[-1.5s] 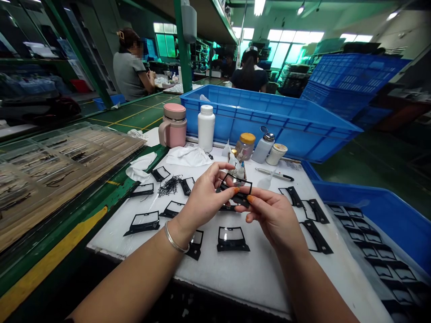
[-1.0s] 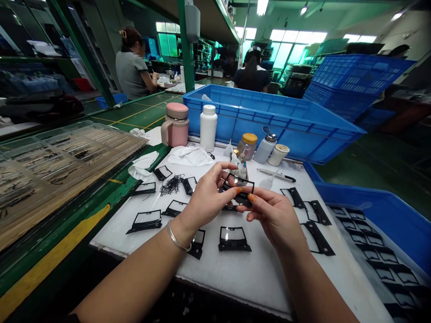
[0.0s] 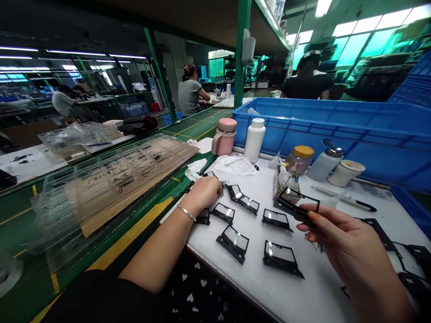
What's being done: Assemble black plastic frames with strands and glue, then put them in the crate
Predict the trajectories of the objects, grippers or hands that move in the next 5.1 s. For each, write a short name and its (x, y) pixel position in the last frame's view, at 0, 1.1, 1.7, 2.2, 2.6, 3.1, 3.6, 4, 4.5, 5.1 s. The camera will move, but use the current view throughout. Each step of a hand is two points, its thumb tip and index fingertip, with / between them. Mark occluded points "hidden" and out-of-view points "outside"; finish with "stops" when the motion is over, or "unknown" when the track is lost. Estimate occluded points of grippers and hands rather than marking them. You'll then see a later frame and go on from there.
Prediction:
black plastic frame: (297, 205) (310, 203) (306, 207) (308, 208) (308, 208) (312, 210) (312, 208) (305, 205) (306, 206) (300, 202)
left hand: (214, 195)/(219, 197) (296, 205)/(299, 209) (296, 206)/(303, 200) (295, 208)/(298, 200) (293, 206)/(297, 199) (295, 209)/(302, 202) (299, 204)/(291, 194) (297, 201)/(288, 200) (300, 203)/(290, 201) (291, 196)/(279, 185)
right hand: (307, 214)/(302, 207) (315, 207)/(308, 207) (312, 209)/(302, 204) (315, 208)/(307, 205) (311, 210)/(306, 205) (303, 213)/(308, 210) (306, 212)/(312, 211) (304, 212)/(301, 206) (302, 211)/(300, 209) (324, 206)/(303, 203)

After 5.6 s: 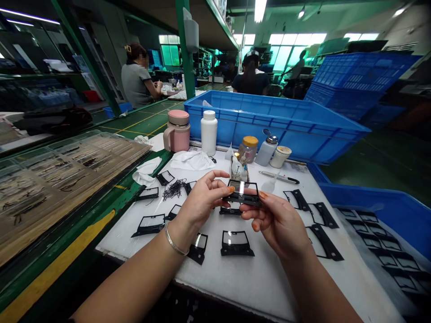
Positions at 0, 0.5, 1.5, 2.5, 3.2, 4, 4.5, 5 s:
black plastic frame: (243, 193) (246, 195) (192, 172) stops
black plastic frame: (324, 243) (324, 243) (324, 243) (320, 241) (326, 183) (313, 180) (309, 181) (285, 184)
left hand: (238, 187)/(229, 176) (241, 190)/(231, 177) (188, 161)/(185, 161) (247, 217)/(244, 216) (271, 220)/(273, 229) (271, 212)/(287, 214) (269, 225)/(278, 229) (272, 195)/(274, 193)
right hand: (258, 194)/(244, 191) (252, 196)/(243, 192) (261, 189)/(252, 187) (323, 240)/(321, 226) (331, 184)/(333, 186) (316, 186)/(314, 187) (313, 185)/(311, 186) (290, 186)/(286, 185)

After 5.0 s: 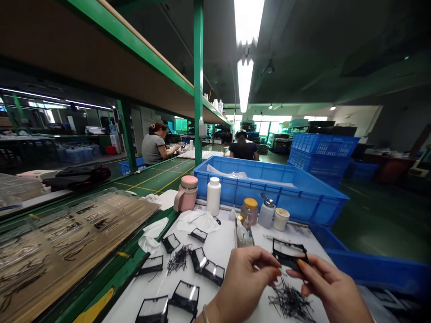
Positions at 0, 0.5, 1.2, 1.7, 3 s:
black plastic frame: (290, 255) (284, 247) (277, 253) (273, 254) (274, 255)
left hand: (279, 269)/(280, 266) (270, 249)/(267, 250) (272, 259)/(277, 262) (271, 261)/(276, 253) (267, 250)/(260, 233)
right hand: (293, 257)/(292, 255) (287, 251)/(285, 251) (282, 256)/(271, 256) (279, 258)/(266, 255) (279, 259)/(269, 261)

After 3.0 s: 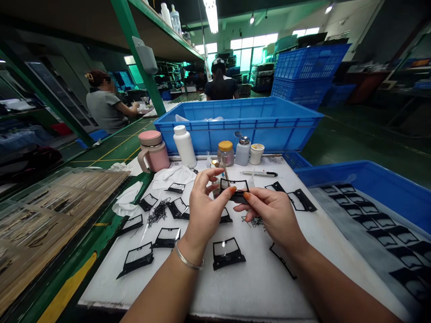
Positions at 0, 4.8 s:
left hand: (233, 187)/(226, 172) (222, 204)/(223, 202)

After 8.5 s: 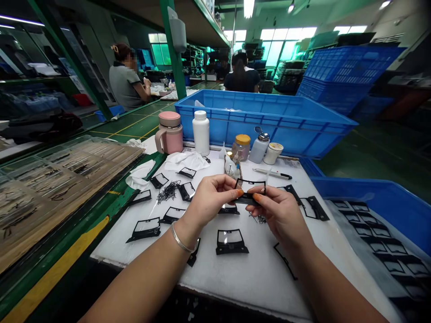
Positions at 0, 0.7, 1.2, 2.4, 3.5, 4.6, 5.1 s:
black plastic frame: (251, 191) (252, 193) (250, 193) (250, 192) (253, 193) (253, 196) (266, 226)
left hand: (246, 192)/(239, 192) (245, 194)/(239, 194) (246, 194)/(239, 194) (246, 192)/(240, 193) (246, 190)/(243, 191) (245, 191)/(241, 193) (242, 184)/(240, 176)
right hand: (252, 193)/(248, 192) (250, 196)/(250, 195) (249, 195)/(249, 194) (249, 195)/(248, 194) (250, 196)/(249, 195) (262, 187)/(257, 192) (266, 208)/(267, 212)

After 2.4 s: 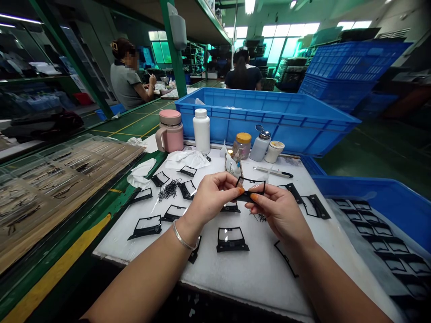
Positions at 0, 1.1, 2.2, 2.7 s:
black plastic frame: (251, 189) (253, 191) (254, 193) (267, 224)
left hand: (246, 190)/(240, 190) (247, 188)/(243, 189) (246, 189)/(242, 190) (243, 182)/(241, 174)
right hand: (250, 193)/(249, 191) (251, 194)/(250, 193) (262, 185)/(258, 190) (267, 206)/(268, 210)

